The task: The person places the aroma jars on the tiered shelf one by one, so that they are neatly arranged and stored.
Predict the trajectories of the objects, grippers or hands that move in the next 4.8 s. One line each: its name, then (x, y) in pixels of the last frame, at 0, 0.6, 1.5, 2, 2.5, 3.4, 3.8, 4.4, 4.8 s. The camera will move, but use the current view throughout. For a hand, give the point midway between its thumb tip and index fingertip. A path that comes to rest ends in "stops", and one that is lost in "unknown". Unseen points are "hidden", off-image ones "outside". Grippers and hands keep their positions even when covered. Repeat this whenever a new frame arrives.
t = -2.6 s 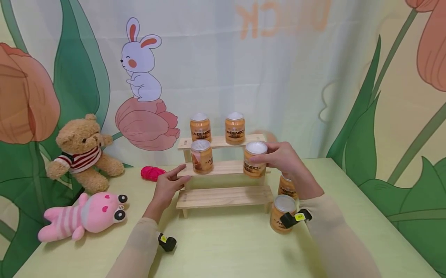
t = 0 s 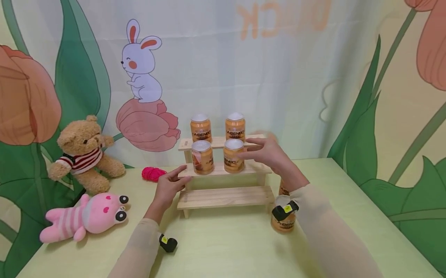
orange aroma jar with white lid: (286, 186) (286, 186) (286, 186) (286, 186) (286, 186) (288, 187) (289, 187) (281, 172) (277, 169)
right hand: (241, 145) (266, 143) (283, 163) (284, 167) (283, 173) (284, 176) (284, 173) (280, 159) (275, 157)

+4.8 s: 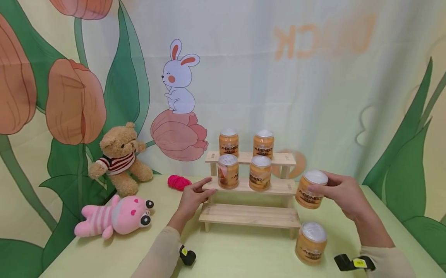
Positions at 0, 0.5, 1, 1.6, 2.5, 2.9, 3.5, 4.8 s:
orange aroma jar with white lid: (311, 189) (281, 194) (246, 203) (232, 206) (229, 202) stops
right hand: (304, 176) (273, 181) (239, 191) (226, 194) (224, 191) (224, 190) (238, 188) (296, 210)

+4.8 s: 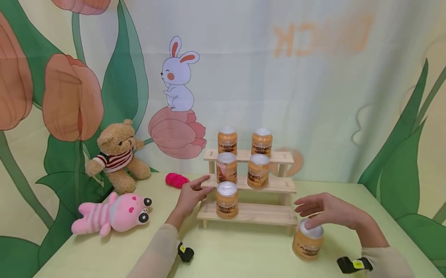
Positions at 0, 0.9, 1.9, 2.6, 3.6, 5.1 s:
orange aroma jar with white lid: (307, 239) (308, 238) (308, 238) (299, 220) (264, 205) hidden
right hand: (294, 207) (301, 221) (300, 224) (293, 207) (259, 194) unknown

